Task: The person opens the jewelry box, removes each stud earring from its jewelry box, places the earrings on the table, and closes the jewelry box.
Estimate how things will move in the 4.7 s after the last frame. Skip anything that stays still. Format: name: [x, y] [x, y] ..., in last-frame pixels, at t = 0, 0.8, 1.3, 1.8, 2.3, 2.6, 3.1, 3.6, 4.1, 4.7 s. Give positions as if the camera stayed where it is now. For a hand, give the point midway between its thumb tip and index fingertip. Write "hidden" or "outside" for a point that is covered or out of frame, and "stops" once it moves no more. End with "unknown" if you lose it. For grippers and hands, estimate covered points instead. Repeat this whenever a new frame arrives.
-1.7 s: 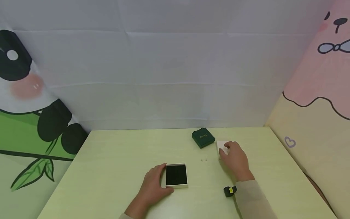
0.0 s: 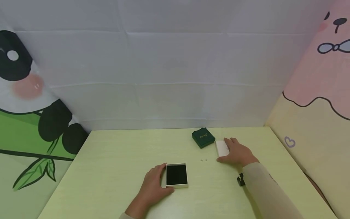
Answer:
white jewelry box lid with flamingo print: [223, 148] [224, 148] [224, 148] [221, 147] [213, 149] [207, 152] [191, 156] [184, 161] [181, 165] [178, 170]
white jewelry box base with black insert: [177, 175] [177, 175] [177, 175] [177, 175] [177, 175] [177, 175] [177, 175] [175, 178] [172, 181] [172, 185]
right hand: [216, 148] [216, 148] [216, 149] [214, 148] [206, 150] [199, 152] [184, 157] [177, 162] [174, 166] [171, 170]

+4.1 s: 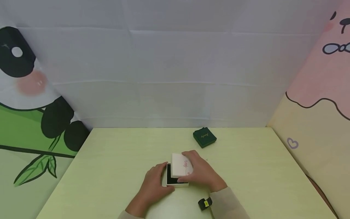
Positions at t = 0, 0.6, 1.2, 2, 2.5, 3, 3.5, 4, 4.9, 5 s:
white jewelry box lid with flamingo print: [181, 165] [178, 169] [178, 171] stops
right hand: [175, 165] [172, 170] stops

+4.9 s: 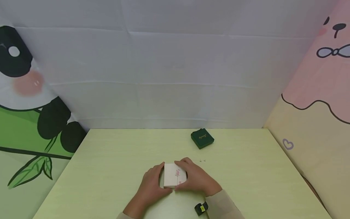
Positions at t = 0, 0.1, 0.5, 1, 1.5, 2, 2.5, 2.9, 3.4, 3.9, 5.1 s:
white jewelry box lid with flamingo print: [174, 175] [175, 175] [174, 175] [174, 175] [175, 174] [175, 174] [176, 157] [176, 148] [175, 147] stops
white jewelry box base with black insert: [172, 187] [172, 187] [174, 187] [175, 187] [175, 187] [175, 187] [177, 169] [177, 159] [176, 157] [176, 157] hidden
left hand: [163, 174] [163, 174] [163, 174] [164, 173] [164, 173] [164, 172] [167, 157] [167, 149] [166, 147] [165, 146] [196, 140]
right hand: [169, 174] [170, 174] [174, 171] [173, 173] [173, 173] [172, 172] [174, 157] [174, 149] [173, 148] [174, 146] [199, 137]

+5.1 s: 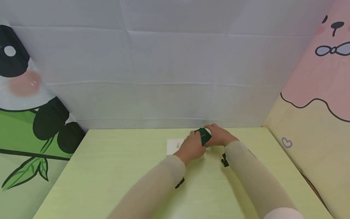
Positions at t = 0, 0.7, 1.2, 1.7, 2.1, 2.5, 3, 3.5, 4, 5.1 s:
green jewelry box lid with gold lettering: [204, 136] [203, 135] [202, 136] [202, 136] [202, 135] [199, 136] [191, 143] [184, 154] [177, 166] [173, 177]
dark green jewelry box base with star studs: [205, 142] [205, 142] [204, 143] [204, 144] [203, 143] [200, 144] [191, 152] [183, 165] [176, 177] [172, 188]
left hand: [196, 139] [195, 139] [193, 140] [194, 139] [194, 139] [193, 138] [183, 143] [175, 154] [168, 166] [164, 177]
right hand: [199, 136] [198, 137] [196, 136] [198, 137] [197, 137] [195, 138] [187, 143] [180, 155] [172, 165] [168, 176]

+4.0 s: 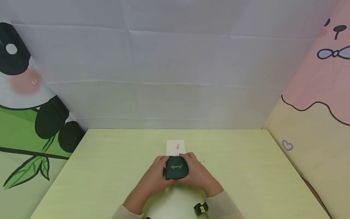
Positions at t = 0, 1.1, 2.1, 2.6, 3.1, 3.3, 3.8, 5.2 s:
green jewelry box lid with gold lettering: [177, 167] [173, 178] [173, 178] [172, 178] [172, 179] [172, 179] [173, 179] [176, 177]
dark green jewelry box base with star studs: [176, 178] [172, 189] [168, 190] [167, 191] [166, 192] [166, 192] [165, 193] [168, 191]
left hand: [168, 167] [164, 178] [162, 177] [162, 178] [160, 178] [160, 179] [160, 179] [163, 178]
right hand: [172, 166] [168, 177] [166, 177] [165, 178] [165, 178] [165, 178] [165, 178] [168, 176]

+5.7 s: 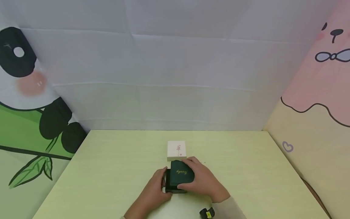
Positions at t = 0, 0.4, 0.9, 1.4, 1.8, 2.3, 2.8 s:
green jewelry box lid with gold lettering: [182, 172] [191, 161] [199, 148] [201, 143] [201, 145] stops
dark green jewelry box base with star studs: [172, 187] [176, 181] stops
right hand: [175, 171] [184, 160] [192, 148] [195, 142] [195, 146] [196, 147] [199, 144]

